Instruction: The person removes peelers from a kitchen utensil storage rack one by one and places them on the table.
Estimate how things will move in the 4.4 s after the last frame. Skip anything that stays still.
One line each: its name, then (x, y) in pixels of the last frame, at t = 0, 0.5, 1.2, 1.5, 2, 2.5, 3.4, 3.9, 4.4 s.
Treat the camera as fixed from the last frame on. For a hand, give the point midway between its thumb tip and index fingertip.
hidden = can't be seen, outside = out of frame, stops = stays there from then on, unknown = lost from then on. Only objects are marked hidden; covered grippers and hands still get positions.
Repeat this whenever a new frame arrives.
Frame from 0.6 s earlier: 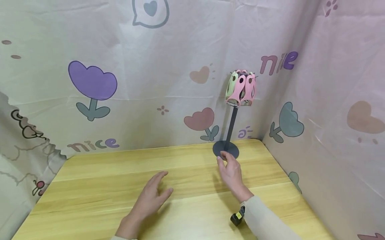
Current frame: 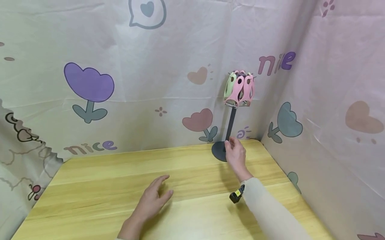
black utensil rack: (232, 118) (232, 118) (232, 118) (232, 117) (232, 117) (229, 118) (217, 124) (212, 127) (207, 132)
green peeler: (227, 87) (227, 87) (228, 88) (228, 88) (227, 87) (225, 88) (210, 94) (204, 97) (197, 100)
right hand: (225, 140) (228, 132) (224, 131) (225, 130) (224, 127) (222, 126) (210, 133) (205, 136) (198, 141)

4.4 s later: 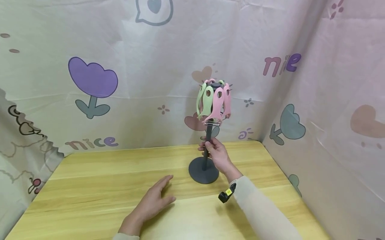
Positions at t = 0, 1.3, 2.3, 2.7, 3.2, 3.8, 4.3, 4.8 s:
black utensil rack: (209, 131) (190, 145) (186, 147) stops
green peeler: (200, 99) (175, 110) (170, 113) (170, 113) (169, 113) (167, 115) stops
left hand: (170, 187) (181, 181) (185, 177) (185, 177) (186, 176) (183, 179) (165, 175) (146, 157)
right hand: (200, 140) (181, 156) (176, 156) (174, 159) (174, 160) stops

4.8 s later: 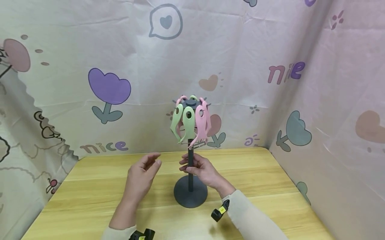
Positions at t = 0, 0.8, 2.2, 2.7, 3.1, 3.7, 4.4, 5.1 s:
left hand: (156, 159) (159, 135) (159, 126) (168, 124) (174, 122) stops

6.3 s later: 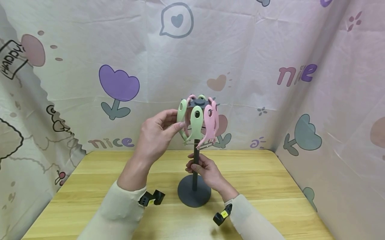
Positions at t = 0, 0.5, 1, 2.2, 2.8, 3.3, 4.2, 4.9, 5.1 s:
green peeler: (181, 116) (174, 117) (162, 129) (160, 165) (165, 170) (167, 171) stops
left hand: (179, 120) (172, 121) (158, 131) (154, 167) (158, 172) (161, 173) stops

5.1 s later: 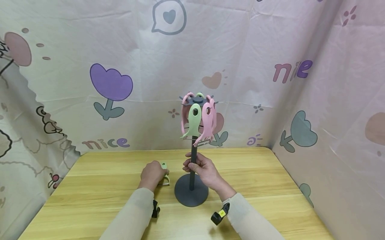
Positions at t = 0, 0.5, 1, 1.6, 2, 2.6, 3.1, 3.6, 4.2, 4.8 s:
left hand: (159, 175) (159, 175) (156, 171) (156, 171) (157, 174) (157, 175) (157, 169) (165, 139) (175, 119) (182, 119)

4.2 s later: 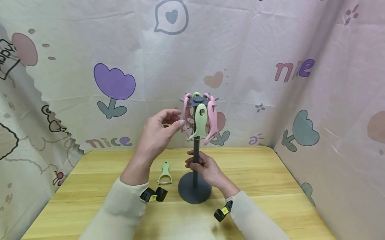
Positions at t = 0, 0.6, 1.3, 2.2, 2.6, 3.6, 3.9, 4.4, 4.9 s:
pink peeler: (185, 113) (185, 113) (184, 113) (182, 114) (181, 114) (171, 112) (168, 115) (161, 124) (155, 134)
left hand: (178, 118) (185, 118) (184, 118) (181, 118) (180, 117) (169, 113) (166, 116) (158, 124) (152, 135)

